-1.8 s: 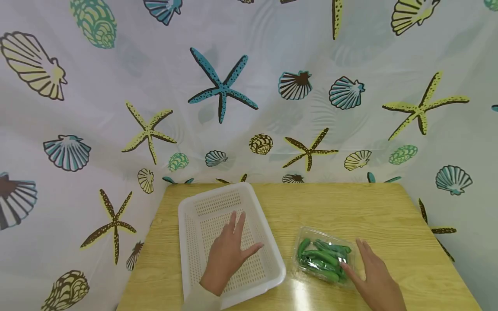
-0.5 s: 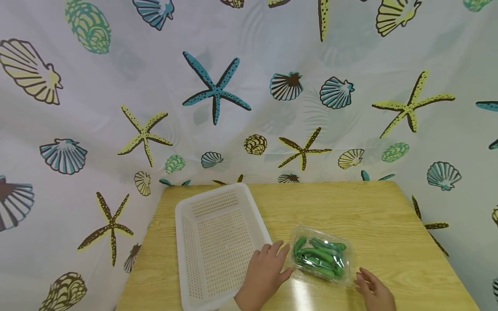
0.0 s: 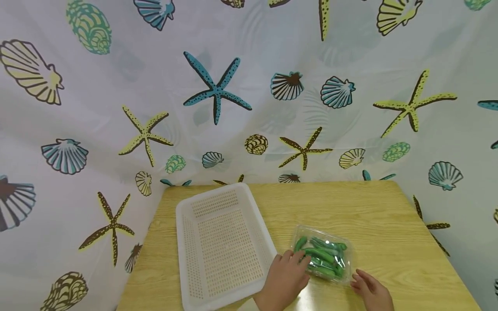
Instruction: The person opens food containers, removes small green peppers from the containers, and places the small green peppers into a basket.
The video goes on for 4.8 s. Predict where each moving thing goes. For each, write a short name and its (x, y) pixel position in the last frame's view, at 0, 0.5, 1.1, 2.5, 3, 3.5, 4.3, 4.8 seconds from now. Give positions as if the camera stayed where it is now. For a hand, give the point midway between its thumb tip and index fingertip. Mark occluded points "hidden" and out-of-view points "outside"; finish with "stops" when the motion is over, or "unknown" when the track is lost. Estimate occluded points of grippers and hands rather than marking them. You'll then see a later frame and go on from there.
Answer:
left hand: (308, 263) (327, 273) (336, 274) (343, 276) (344, 273) (344, 264) (347, 243) (348, 233)
right hand: (353, 266) (352, 268) (350, 270) (342, 272) stops

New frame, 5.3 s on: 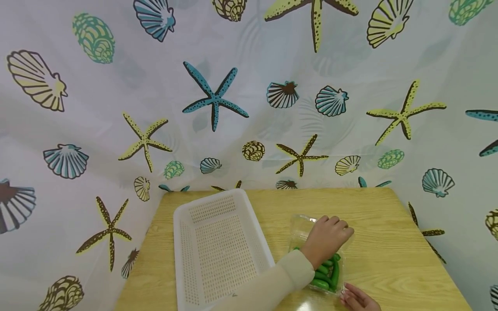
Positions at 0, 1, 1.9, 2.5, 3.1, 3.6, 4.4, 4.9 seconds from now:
left hand: (343, 230) (341, 218) (340, 210) (336, 210) (332, 207) (313, 204) (290, 197) (274, 195)
right hand: (339, 282) (340, 283) (340, 283) (339, 283) (339, 282) (341, 277) (338, 263) (328, 259)

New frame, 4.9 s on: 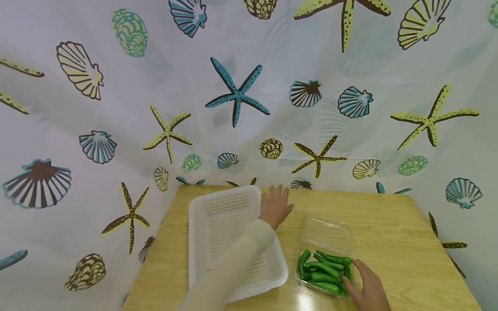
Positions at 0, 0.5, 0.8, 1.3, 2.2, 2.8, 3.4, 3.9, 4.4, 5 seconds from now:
small green pepper: (347, 274) (347, 274) (347, 274) hidden hidden hidden hidden hidden (344, 286) (309, 274)
left hand: (290, 194) (274, 192) (263, 190) (245, 195) (211, 207) (200, 216) stops
right hand: (343, 261) (333, 259) (329, 258) (324, 259) (323, 260) (324, 258) (329, 256) (333, 255) (333, 249) (304, 231)

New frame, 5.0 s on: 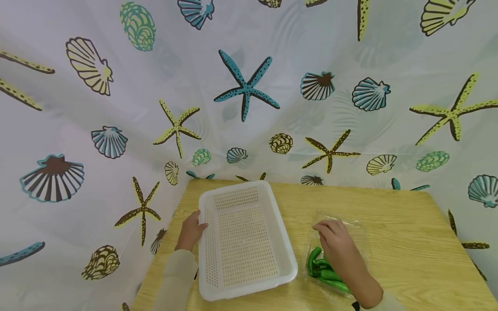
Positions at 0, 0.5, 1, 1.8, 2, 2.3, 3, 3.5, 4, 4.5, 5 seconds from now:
small green pepper: (320, 272) (286, 259) hidden hidden hidden hidden (266, 271) stops
right hand: (314, 229) (276, 233) (251, 240) (246, 263) (248, 268) (252, 269) (254, 255) (274, 242) (314, 241) (336, 261) (335, 262)

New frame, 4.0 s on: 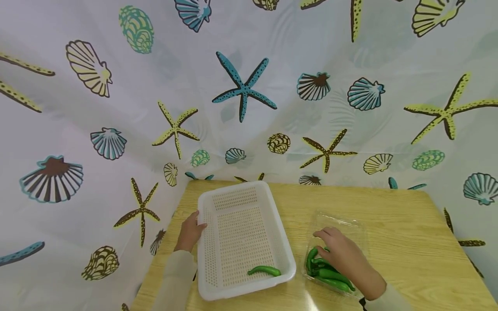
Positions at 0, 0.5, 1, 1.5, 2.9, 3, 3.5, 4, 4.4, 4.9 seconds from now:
small green pepper: (330, 263) (330, 263) (329, 262) (330, 257) (265, 239) (259, 242) (251, 254) (255, 260) stops
right hand: (312, 239) (333, 259) (333, 260) (335, 256) (271, 238) (267, 241) (259, 252) (263, 253) stops

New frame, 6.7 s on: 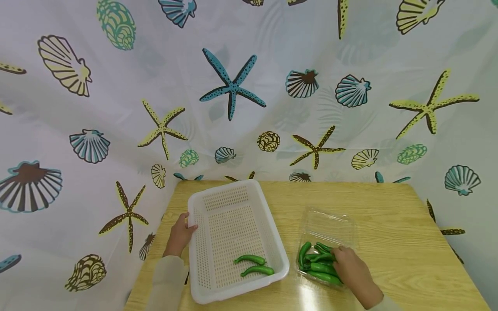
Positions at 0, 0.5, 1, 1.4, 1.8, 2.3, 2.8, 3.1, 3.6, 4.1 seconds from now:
pair of small green peppers: (327, 250) (327, 250) (328, 249) (327, 247) (326, 247) (319, 243) (300, 229) (286, 231) (263, 238) (245, 249)
right hand: (330, 254) (330, 254) (330, 254) (331, 252) (331, 246) (322, 235) (307, 221) (294, 220) (271, 226) (254, 237)

